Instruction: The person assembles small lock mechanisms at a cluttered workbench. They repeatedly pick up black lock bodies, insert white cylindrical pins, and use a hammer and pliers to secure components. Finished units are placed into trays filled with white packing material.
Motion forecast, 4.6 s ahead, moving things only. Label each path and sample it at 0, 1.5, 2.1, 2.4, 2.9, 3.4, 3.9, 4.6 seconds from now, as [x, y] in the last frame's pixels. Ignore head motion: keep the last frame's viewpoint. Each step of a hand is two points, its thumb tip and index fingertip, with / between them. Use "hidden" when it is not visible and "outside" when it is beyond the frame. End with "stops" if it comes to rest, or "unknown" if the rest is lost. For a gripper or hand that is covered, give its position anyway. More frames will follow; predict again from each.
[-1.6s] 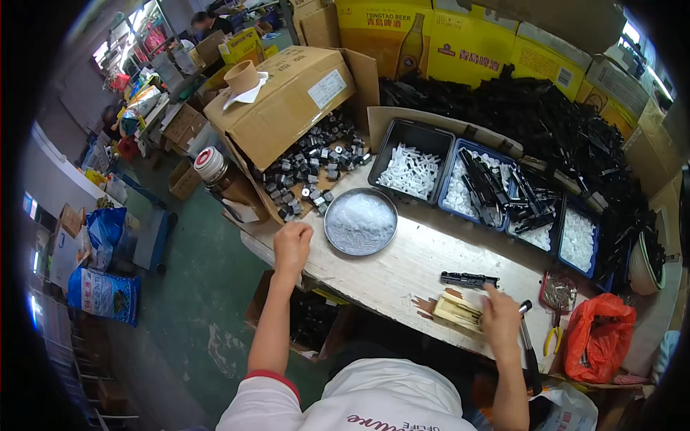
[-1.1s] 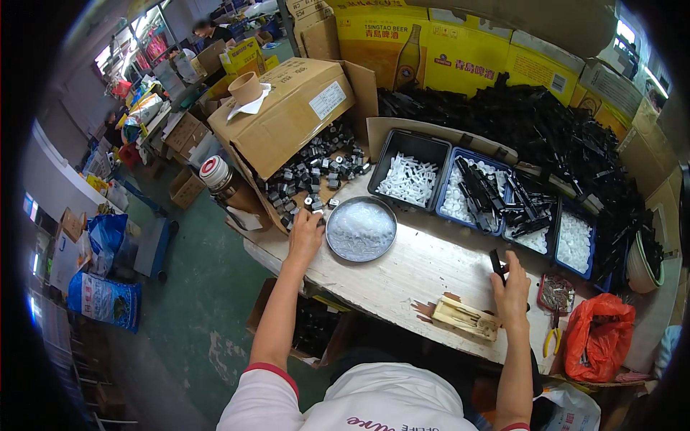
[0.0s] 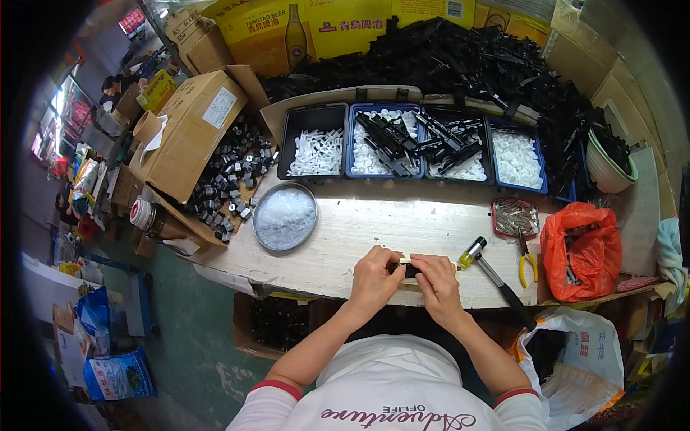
small white plastic roller: hidden [352, 161] [410, 265] [411, 266] [412, 267] [408, 267] [407, 264] hidden
left hand: [402, 266]/[396, 262] [355, 166]/[361, 156] [406, 268]/[410, 256] [408, 270]/[412, 256] [409, 270]/[412, 258] [408, 270]/[411, 257] [407, 271]/[410, 258] [404, 271]/[402, 265]
right hand: [417, 277]/[416, 263] [513, 221]/[511, 218] [431, 266]/[423, 260] [433, 269]/[420, 261] [428, 269]/[417, 258] [417, 264]/[414, 257] [411, 265]/[413, 262] [432, 266]/[429, 259]

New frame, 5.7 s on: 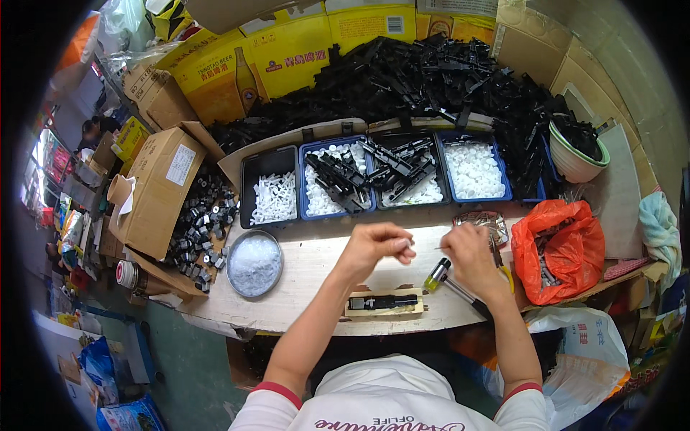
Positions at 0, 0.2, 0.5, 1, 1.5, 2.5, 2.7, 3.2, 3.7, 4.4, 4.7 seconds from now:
small white plastic roller: [410, 242] [398, 278] [391, 290] [384, 290] [375, 302] hidden hidden hidden hidden hidden hidden
small white plastic roller: hidden hidden hidden hidden hidden hidden hidden [447, 229] [405, 273] [395, 280] [388, 286]
thin metal pin: hidden [407, 274] [396, 285] hidden hidden hidden hidden hidden hidden hidden hidden
left hand: [405, 241]/[409, 240] [391, 278]/[394, 273] [385, 290]/[387, 286] [376, 292]/[379, 289] [374, 311]/[376, 294] [467, 196]/[466, 191] [464, 191]/[462, 188] [442, 229]/[448, 221] [395, 271]/[402, 265] [388, 281]/[391, 274] [383, 289]/[385, 281]
right hand: [452, 249]/[449, 248] [425, 274]/[418, 271] [408, 286]/[406, 284] [394, 292]/[391, 287] [390, 307]/[387, 303] [472, 237]/[473, 232] [469, 237]/[468, 234] [475, 241]/[474, 237] [424, 274]/[420, 271] [406, 281]/[401, 275] [398, 293]/[397, 288]

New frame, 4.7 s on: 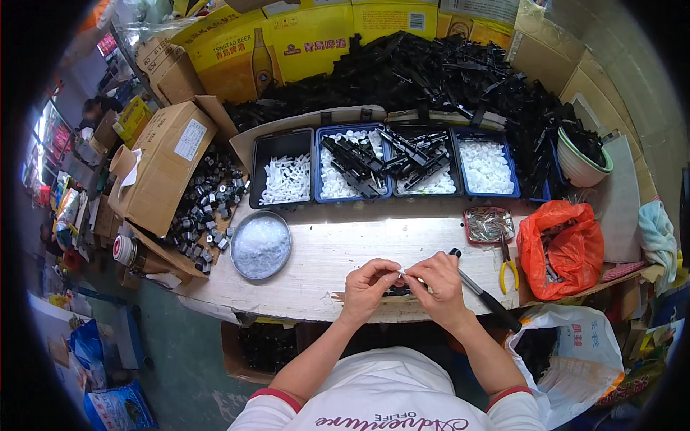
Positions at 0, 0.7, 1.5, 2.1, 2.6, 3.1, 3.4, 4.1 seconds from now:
white plastic plunger pin: hidden hidden hidden hidden [279, 167] [284, 192] [288, 211] [301, 257]
metal coil spring: hidden hidden hidden hidden hidden [551, 233] [520, 245] [417, 274]
left hand: [395, 275]/[397, 268] [388, 296]/[389, 290] [394, 296]/[396, 284] [297, 181]/[303, 174] [282, 172]/[281, 168] [278, 245]/[278, 241] [274, 243]/[276, 240] [303, 261]/[299, 256]
right hand: [410, 280]/[410, 274] [400, 294]/[398, 290] [499, 263]/[500, 259] [540, 244]/[544, 237] [546, 241]/[551, 235] [548, 234]/[551, 227] [518, 252]/[521, 243] [421, 280]/[421, 269]

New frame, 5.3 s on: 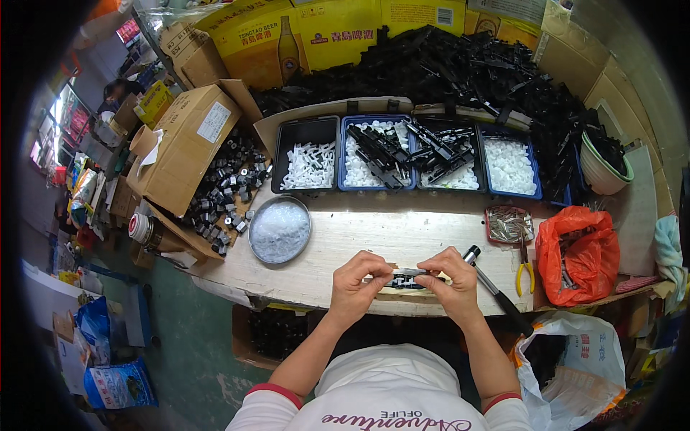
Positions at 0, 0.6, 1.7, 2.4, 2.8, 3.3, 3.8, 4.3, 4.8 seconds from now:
black plastic lock body: [408, 282] [408, 282] [408, 282] [422, 285] [421, 286] [420, 284] [419, 284] [419, 283] [411, 283]
white plastic plunger pin: [391, 272] [404, 281] [415, 280] hidden hidden hidden hidden hidden hidden
metal coil spring: [411, 272] [430, 283] [428, 282] [429, 285] [432, 285] [432, 285] [432, 285] [432, 285] hidden
black plastic lock cover: hidden hidden hidden hidden hidden hidden [406, 175] [444, 200] [432, 271]
left hand: [389, 279]/[391, 271] [406, 289]/[408, 276] [407, 291]/[411, 285] [404, 293]/[410, 289] [407, 293]/[412, 288] [408, 293]/[412, 289] [407, 292]/[412, 288] [408, 279]/[406, 266] [414, 287]/[415, 283]
right hand: [418, 281]/[420, 267] [443, 291]/[443, 280] [443, 289]/[439, 280] [448, 294]/[440, 290] [444, 162]/[442, 148] [445, 161]/[441, 148] [433, 178]/[433, 161] [458, 214]/[456, 204] [424, 282]/[425, 255]

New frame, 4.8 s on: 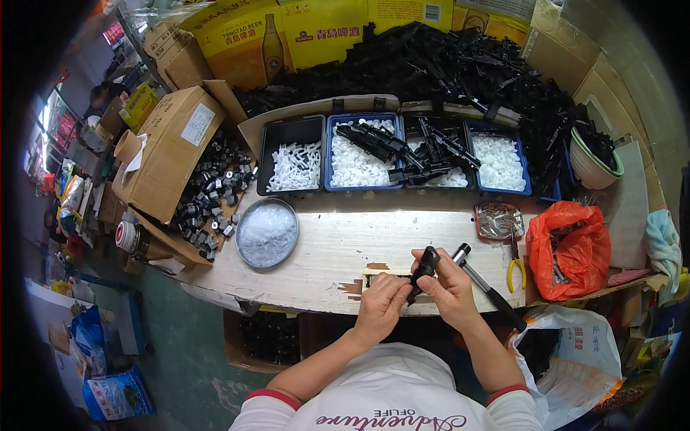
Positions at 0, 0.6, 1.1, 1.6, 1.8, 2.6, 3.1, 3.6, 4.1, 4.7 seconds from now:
black plastic lock body: [402, 282] [392, 282] [403, 283] [406, 283] [406, 283] [395, 282] [385, 281] [415, 283] [377, 282] [366, 295]
black plastic lock cover: [423, 272] [392, 279] [404, 280] [407, 279] [406, 280] [395, 280] [384, 279] [415, 281] [377, 280] [365, 294]
yellow-tipped hammer: [485, 287] [485, 287] [494, 298] [478, 303] [480, 310] [457, 297] [434, 287] [491, 296] [484, 287] [484, 287]
yellow-handled pliers: [515, 265] [515, 265] [515, 265] [515, 265] [515, 265] [515, 265] [515, 265] [515, 265] [517, 257] [412, 303]
left hand: [405, 287]/[406, 283] [346, 281]/[345, 275] [373, 291]/[389, 277] [375, 292]/[406, 286] [376, 293]/[407, 286] [376, 289]/[387, 256] [368, 299]/[357, 263] [401, 293]/[410, 264] [375, 259]/[379, 241] [376, 295]/[380, 281]
right hand: [415, 283]/[415, 255] [388, 289]/[380, 270] [437, 275]/[442, 251] [461, 291]/[461, 280] [449, 299]/[453, 289] [418, 280]/[427, 278] [394, 272]/[403, 273] [467, 275]/[471, 266] [506, 264]/[517, 261] [416, 312]/[424, 311]

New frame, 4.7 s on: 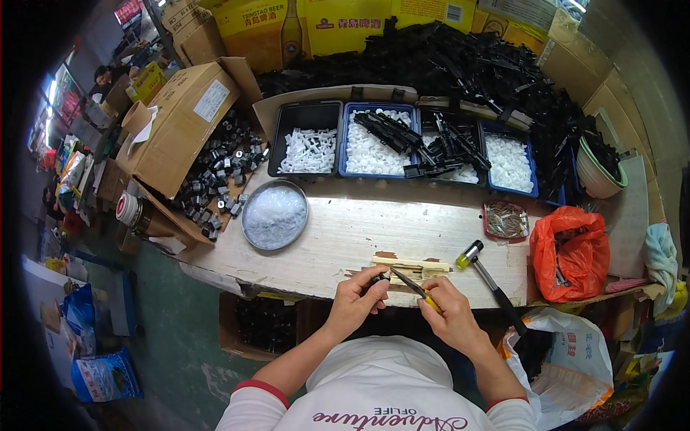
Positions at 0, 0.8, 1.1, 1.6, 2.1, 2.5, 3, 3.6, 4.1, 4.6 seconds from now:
black plastic lock body: [373, 283] [371, 291] [371, 292] [350, 330] hidden hidden hidden hidden hidden hidden
black plastic lock cover: [373, 282] [371, 290] [371, 291] [350, 328] hidden hidden hidden hidden hidden hidden
yellow-handled pliers: [422, 293] [417, 299] [417, 300] [407, 313] [500, 252] [511, 243] [511, 258] stops
grey metal latch block: hidden hidden hidden hidden hidden [226, 197] [229, 242] [299, 267] [350, 271] [386, 272]
black plastic lock body: hidden hidden hidden hidden hidden hidden [408, 139] [464, 197] [408, 271] [402, 271]
left hand: [384, 284]/[388, 271] [383, 290]/[387, 276] [384, 292]/[387, 278] [361, 304]/[376, 308] [262, 286]/[258, 281] [241, 213]/[238, 201] [234, 246]/[228, 237] [307, 275]/[301, 258] [356, 283]/[354, 267] [385, 279]/[391, 264]
right hand: [422, 303]/[430, 303] [431, 316]/[422, 307] [433, 314]/[421, 306] [429, 324]/[418, 316] [496, 270]/[498, 258] [508, 252]/[513, 247] [422, 154]/[419, 146] [459, 199]/[463, 191] [397, 292]/[387, 273] [405, 277]/[397, 258]

